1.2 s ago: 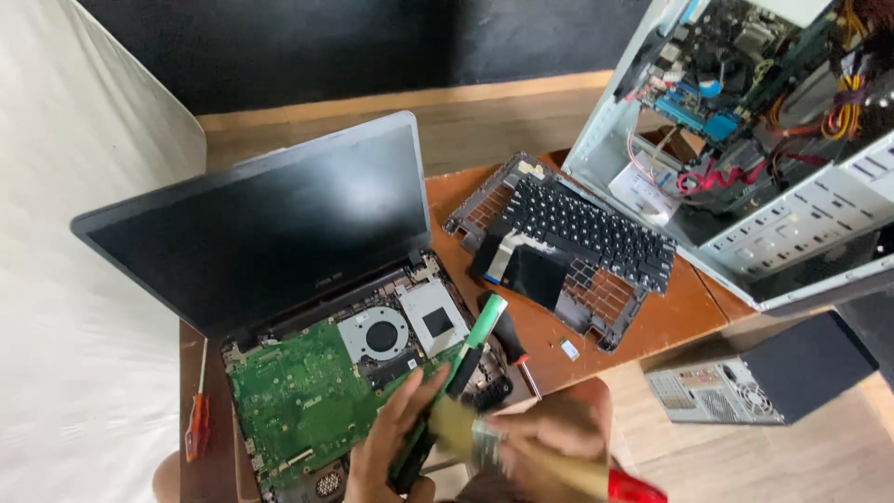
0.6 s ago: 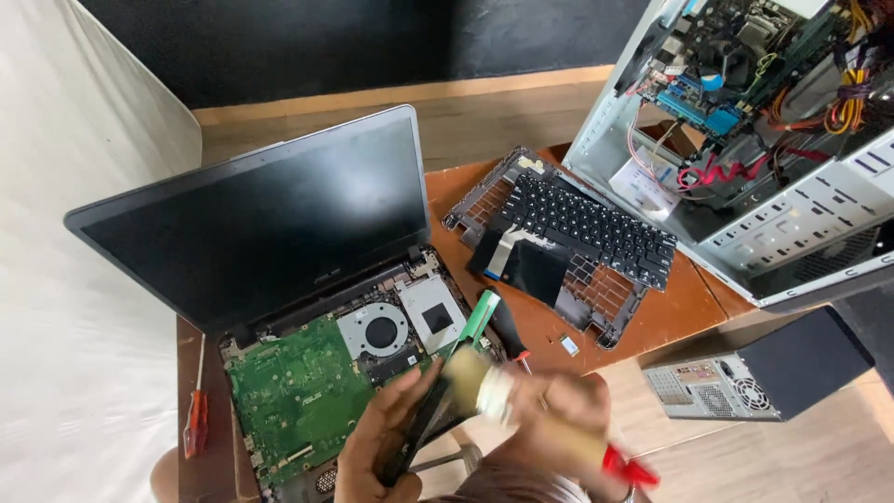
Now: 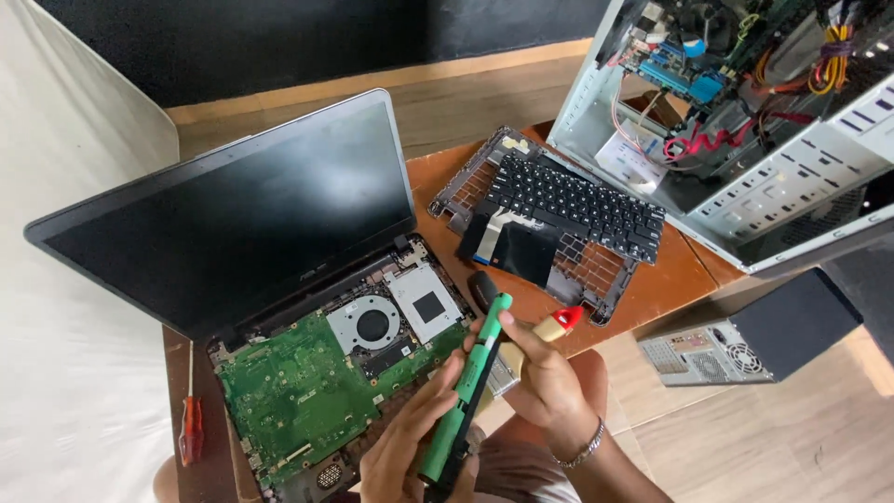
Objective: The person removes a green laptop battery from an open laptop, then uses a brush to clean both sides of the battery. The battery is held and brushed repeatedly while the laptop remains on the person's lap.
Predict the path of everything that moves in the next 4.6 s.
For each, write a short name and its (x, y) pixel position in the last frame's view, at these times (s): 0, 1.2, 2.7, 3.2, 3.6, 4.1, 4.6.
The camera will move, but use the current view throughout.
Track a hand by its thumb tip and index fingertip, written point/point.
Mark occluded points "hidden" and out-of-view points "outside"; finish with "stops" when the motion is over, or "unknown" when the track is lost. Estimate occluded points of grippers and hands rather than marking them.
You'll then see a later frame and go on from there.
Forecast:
green and black laptop battery: (467, 391) (420, 398) (402, 430) (417, 416) (433, 427) (444, 403) (450, 401)
wooden paintbrush with red tip: (522, 352) (568, 435) (498, 416) (478, 482) (541, 402) (514, 452) (509, 465)
left hand: (472, 425)/(462, 376) (406, 351)/(447, 368) (388, 379)/(405, 362) (405, 379)/(434, 371) (426, 379)/(456, 362) (437, 370)/(475, 349) (428, 357)/(486, 401)
right hand: (504, 316)/(477, 326) (550, 412)/(516, 417) (453, 417)/(457, 402) (554, 410)/(406, 390) (526, 378)/(521, 374) (483, 436)/(497, 435) (507, 436)/(508, 411)

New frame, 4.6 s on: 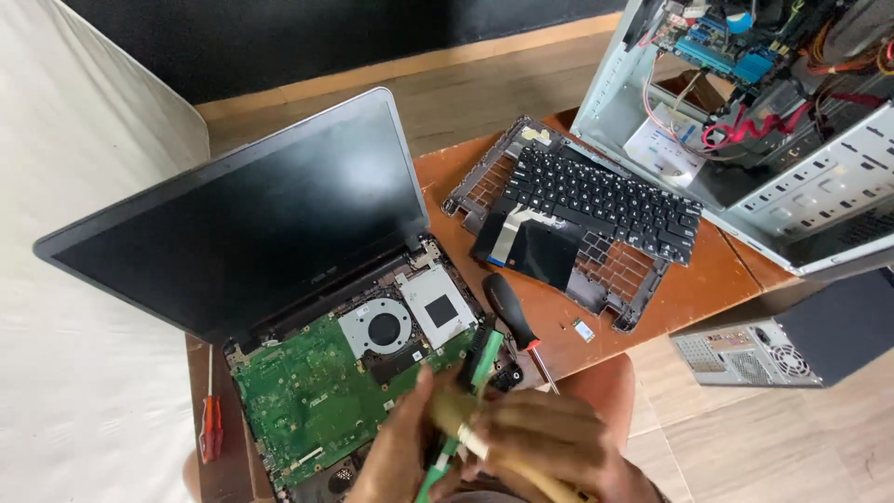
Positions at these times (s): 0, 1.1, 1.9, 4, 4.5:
green and black laptop battery: (457, 412) (448, 415) (451, 420) (435, 407) (420, 410)
wooden paintbrush with red tip: (524, 468) (519, 495) (554, 460) outside (732, 301)
left hand: (435, 366)/(494, 412) (439, 398)/(444, 353) (437, 397)/(451, 367) (421, 371)/(449, 345) (405, 383)/(426, 363)
right hand: (522, 439)/(524, 413) (488, 466)/(497, 450) (496, 424)/(495, 439) (542, 464)/(528, 368) (715, 285)/(721, 273)

